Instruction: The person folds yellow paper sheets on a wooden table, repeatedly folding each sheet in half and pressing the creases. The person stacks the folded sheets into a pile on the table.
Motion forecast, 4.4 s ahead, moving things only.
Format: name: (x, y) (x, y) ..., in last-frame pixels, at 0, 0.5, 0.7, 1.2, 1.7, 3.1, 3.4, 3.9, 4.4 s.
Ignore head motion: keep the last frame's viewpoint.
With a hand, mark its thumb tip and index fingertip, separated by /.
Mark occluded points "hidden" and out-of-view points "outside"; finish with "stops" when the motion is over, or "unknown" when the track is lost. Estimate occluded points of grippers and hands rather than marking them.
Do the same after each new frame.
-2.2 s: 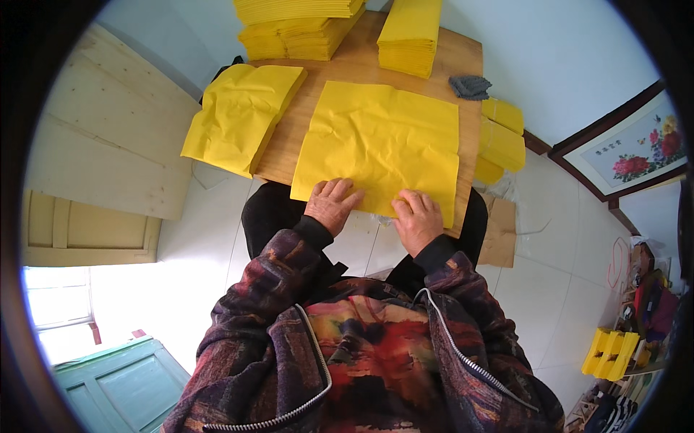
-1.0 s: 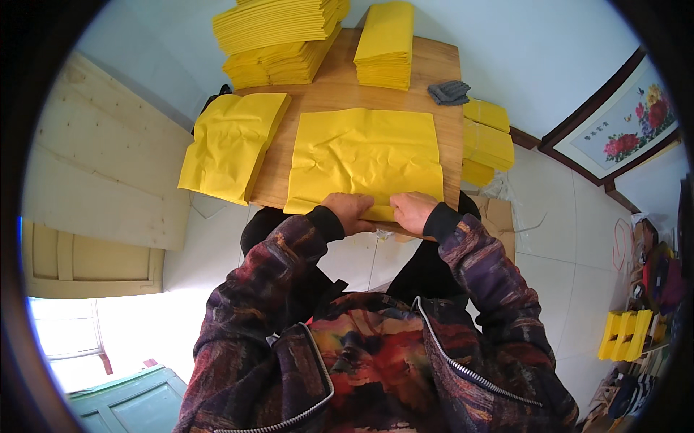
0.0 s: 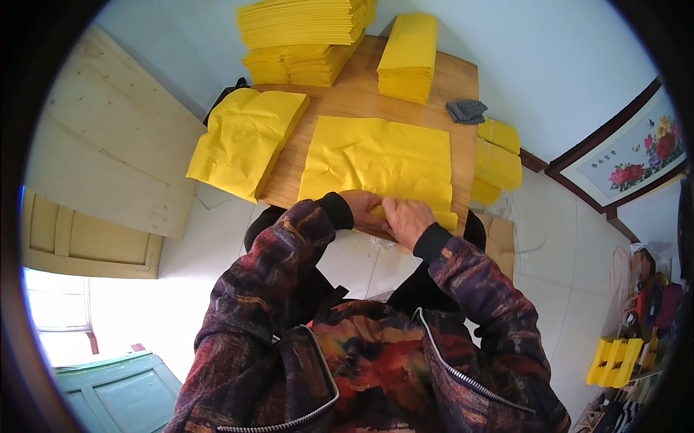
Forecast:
yellow paper sheet: (380, 168) (384, 174) (377, 176) (379, 180) (380, 181) (375, 208) (378, 223) (376, 227) (364, 227)
left hand: (388, 230)/(385, 213) (372, 223)/(378, 210) (378, 235)/(379, 218) (373, 229)/(374, 210) (368, 233)/(375, 208) (362, 236)/(365, 219) (360, 233)/(368, 205) (358, 240)/(364, 215) (344, 252)/(352, 230)
right hand: (386, 219)/(391, 209) (390, 233)/(392, 223) (390, 233)/(392, 213) (390, 236)/(384, 220) (388, 231)/(385, 213) (391, 238)/(392, 217) (383, 247)/(377, 216) (385, 241)/(380, 220) (388, 239)/(388, 212)

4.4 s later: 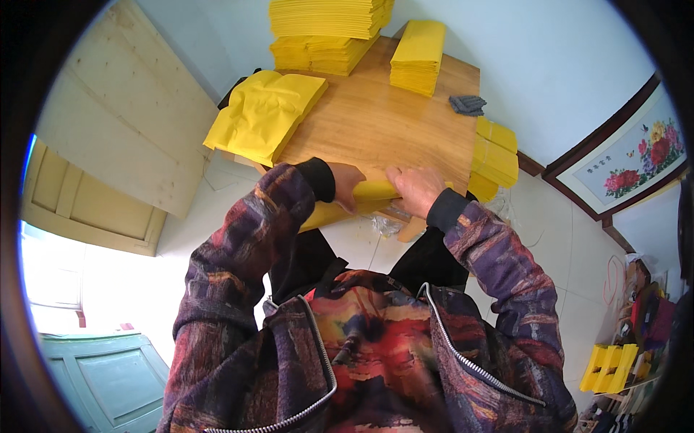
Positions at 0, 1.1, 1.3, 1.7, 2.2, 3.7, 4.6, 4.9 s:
yellow paper sheet: (372, 193) (371, 205) (374, 204) (372, 215) (368, 210) (400, 139) (392, 142) (388, 148)
left hand: (353, 212)/(361, 196) (348, 218)/(355, 196) (349, 226)/(357, 210) (331, 224)/(342, 212) (329, 225)/(335, 211) (379, 168)/(393, 131) (398, 206)/(404, 184) (402, 210)/(408, 181)
right hand: (393, 206)/(395, 182) (393, 233)/(394, 219) (400, 217)/(403, 196) (401, 236)/(403, 220) (398, 229)/(402, 211) (420, 128)/(419, 130) (420, 117)/(422, 118) (419, 114)/(422, 116)

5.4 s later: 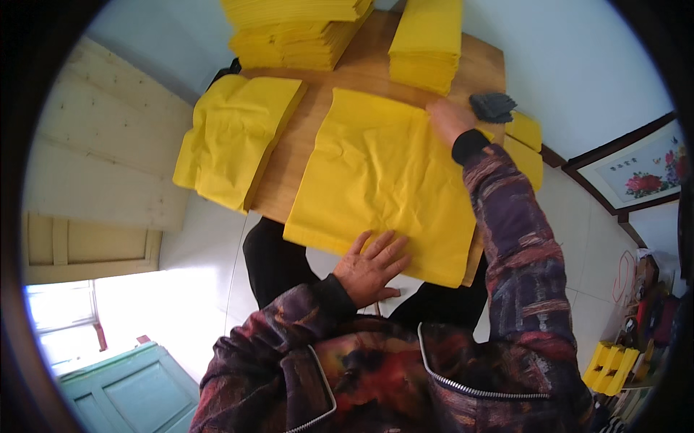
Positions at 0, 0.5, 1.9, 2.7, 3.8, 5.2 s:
yellow paper sheet: (385, 184) (394, 172) (398, 175) (401, 169) (404, 175) (402, 178)
left hand: (393, 295)/(406, 259) (399, 288)/(413, 252) (401, 143)/(392, 119) (371, 137)/(357, 111) (370, 131)/(355, 106) (314, 229)/(329, 206)
right hand: (431, 114)/(430, 115) (431, 115)/(434, 112) (404, 151)/(420, 129) (380, 143)/(398, 119) (443, 212)/(470, 185) (437, 268)/(449, 234)

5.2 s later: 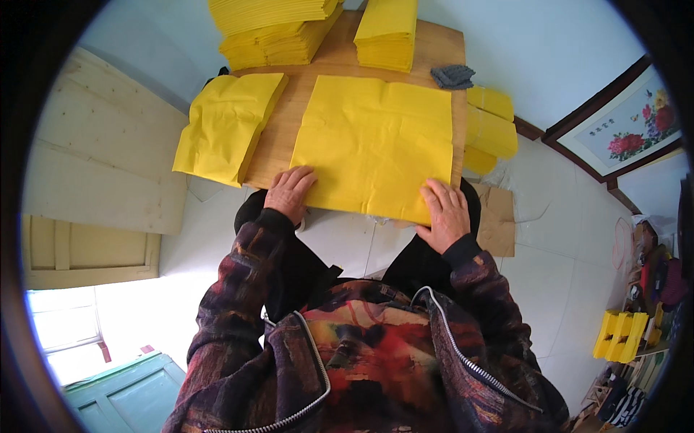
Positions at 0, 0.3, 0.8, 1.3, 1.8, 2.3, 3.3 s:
left hand: (302, 201)/(315, 177) (296, 201)/(305, 188) (296, 193)/(300, 184) (297, 163)/(297, 159) (297, 158)/(295, 152) (273, 203)/(292, 189) (359, 160)/(364, 130)
right hand: (420, 225)/(426, 188) (430, 232)/(429, 198) (438, 221)/(434, 202) (444, 181)/(445, 180) (448, 188)/(445, 184) (450, 221)/(437, 212) (414, 164)/(411, 141)

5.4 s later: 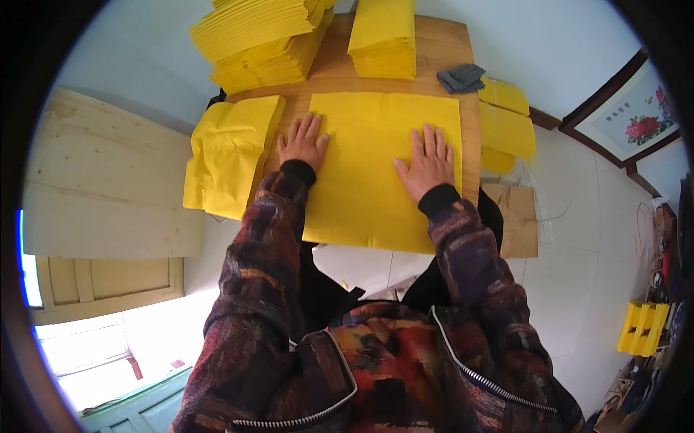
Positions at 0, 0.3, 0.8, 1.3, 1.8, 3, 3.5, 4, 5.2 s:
yellow paper sheet: (377, 168) (381, 167) (381, 169) (383, 194) (383, 195) (385, 174) stops
left hand: (326, 139)/(317, 116) (342, 179)/(340, 151) (304, 207)/(310, 189) (287, 226)/(303, 213) (299, 224)/(307, 211) (305, 185)/(297, 190) (303, 191)/(297, 177) (303, 190)/(295, 166) (305, 194)/(309, 187)
right hand: (400, 161)/(417, 131) (400, 157)/(418, 128) (437, 219)/(444, 186) (464, 253)/(449, 236) (458, 247)/(451, 234) (462, 204)/(468, 212) (461, 204)/(467, 211) stops

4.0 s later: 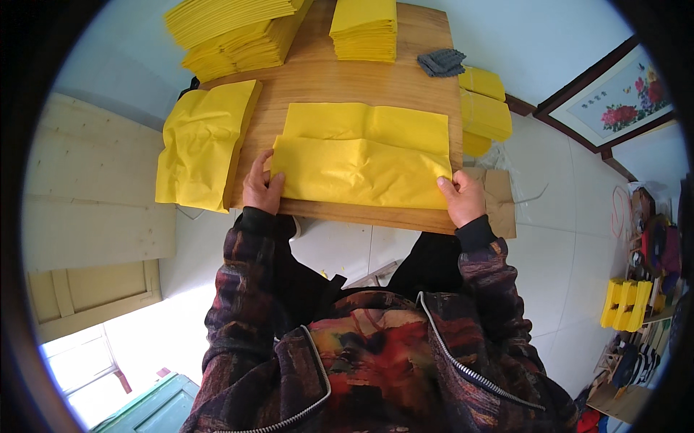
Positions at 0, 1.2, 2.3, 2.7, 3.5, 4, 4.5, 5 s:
left hand: (280, 177)/(271, 152) (282, 181)/(286, 173) (282, 181)/(288, 173) (281, 180)/(287, 174) (283, 180)/(287, 174) (285, 179)/(289, 173) (293, 175)/(298, 163) (363, 188)/(353, 149)
right hand: (437, 180)/(449, 190) (437, 183)/(446, 191) (440, 183)/(447, 188) (439, 184)/(446, 189) (440, 185)/(448, 178) (412, 188)/(430, 164) (399, 197)/(427, 165) (398, 198)/(427, 166)

